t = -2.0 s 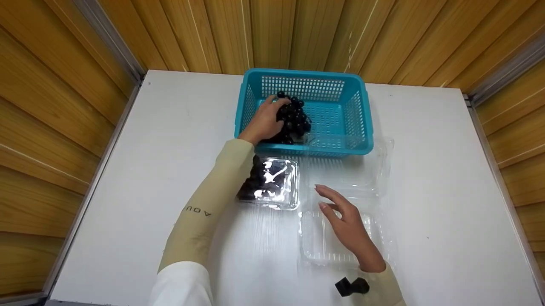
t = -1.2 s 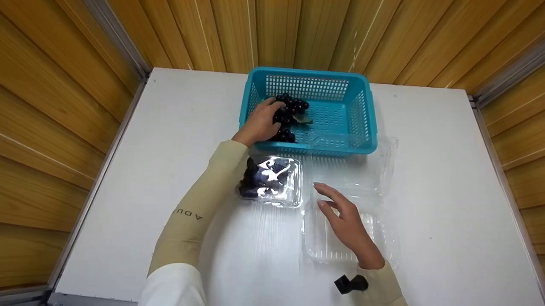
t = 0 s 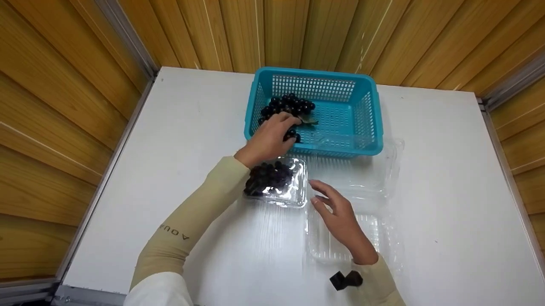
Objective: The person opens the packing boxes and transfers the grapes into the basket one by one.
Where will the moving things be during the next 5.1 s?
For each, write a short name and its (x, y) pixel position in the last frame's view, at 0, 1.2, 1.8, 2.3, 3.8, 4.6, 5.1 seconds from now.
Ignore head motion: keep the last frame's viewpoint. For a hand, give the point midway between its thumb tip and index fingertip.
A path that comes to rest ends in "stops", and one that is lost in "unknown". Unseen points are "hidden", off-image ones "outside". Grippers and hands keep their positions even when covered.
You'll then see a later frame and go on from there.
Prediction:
left hand: (303, 133) (299, 163) (291, 182) (282, 185) (279, 186) (279, 195) (278, 191)
right hand: (315, 193) (309, 191) (305, 192) (295, 194) (284, 197) (283, 200) (282, 202)

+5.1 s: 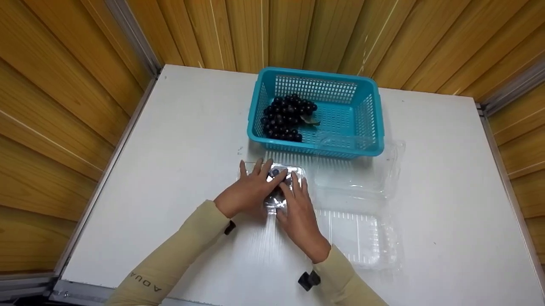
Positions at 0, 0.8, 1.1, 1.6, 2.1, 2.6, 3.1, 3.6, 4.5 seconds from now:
left hand: (280, 190) (283, 187) (285, 193) (284, 192) (284, 192) (283, 187) (282, 187) (280, 183) (285, 159)
right hand: (283, 201) (286, 200) (285, 200) (284, 201) (284, 201) (288, 200) (291, 196) (301, 190) (303, 194)

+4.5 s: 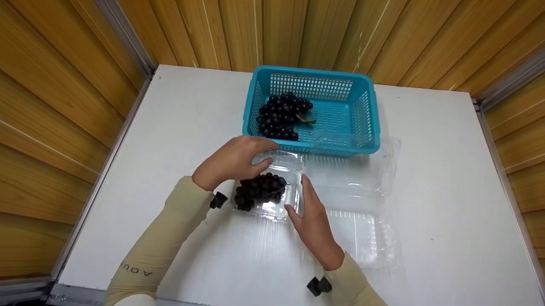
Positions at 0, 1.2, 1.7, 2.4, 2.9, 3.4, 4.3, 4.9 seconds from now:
left hand: (281, 159) (282, 142) (282, 139) unknown
right hand: (299, 193) (290, 202) (290, 203) (291, 204) (291, 204) (290, 205) (286, 207) (285, 209)

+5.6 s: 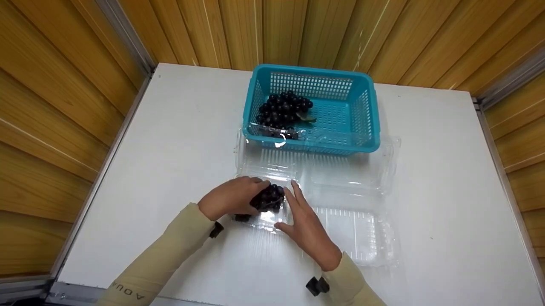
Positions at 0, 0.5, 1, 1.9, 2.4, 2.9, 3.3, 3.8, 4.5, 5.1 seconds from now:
dark purple grape bunch: (261, 201) (262, 201) (264, 204) (264, 200) (269, 191) (272, 182) (274, 175) (278, 165) (285, 147) (293, 129)
left hand: (269, 203) (271, 206) (273, 206) (273, 203) (276, 194) (279, 184) (280, 176) (284, 165) (291, 148) (299, 130)
right hand: (284, 210) (284, 210) (284, 210) (286, 205) (293, 198) (297, 193) (297, 192) (299, 192) (301, 192) (306, 190)

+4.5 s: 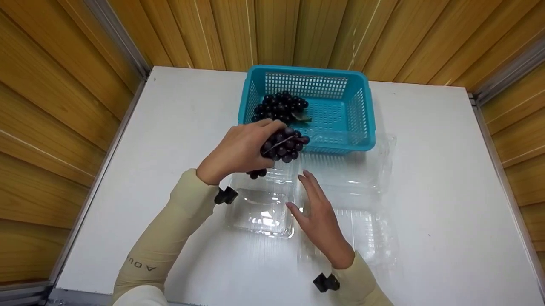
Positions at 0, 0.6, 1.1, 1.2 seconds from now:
dark purple grape bunch: (277, 149) (284, 130) (289, 117) (290, 114)
left hand: (286, 148) (293, 131) (298, 117) (299, 114)
right hand: (297, 192) (302, 190) (308, 187) (310, 186)

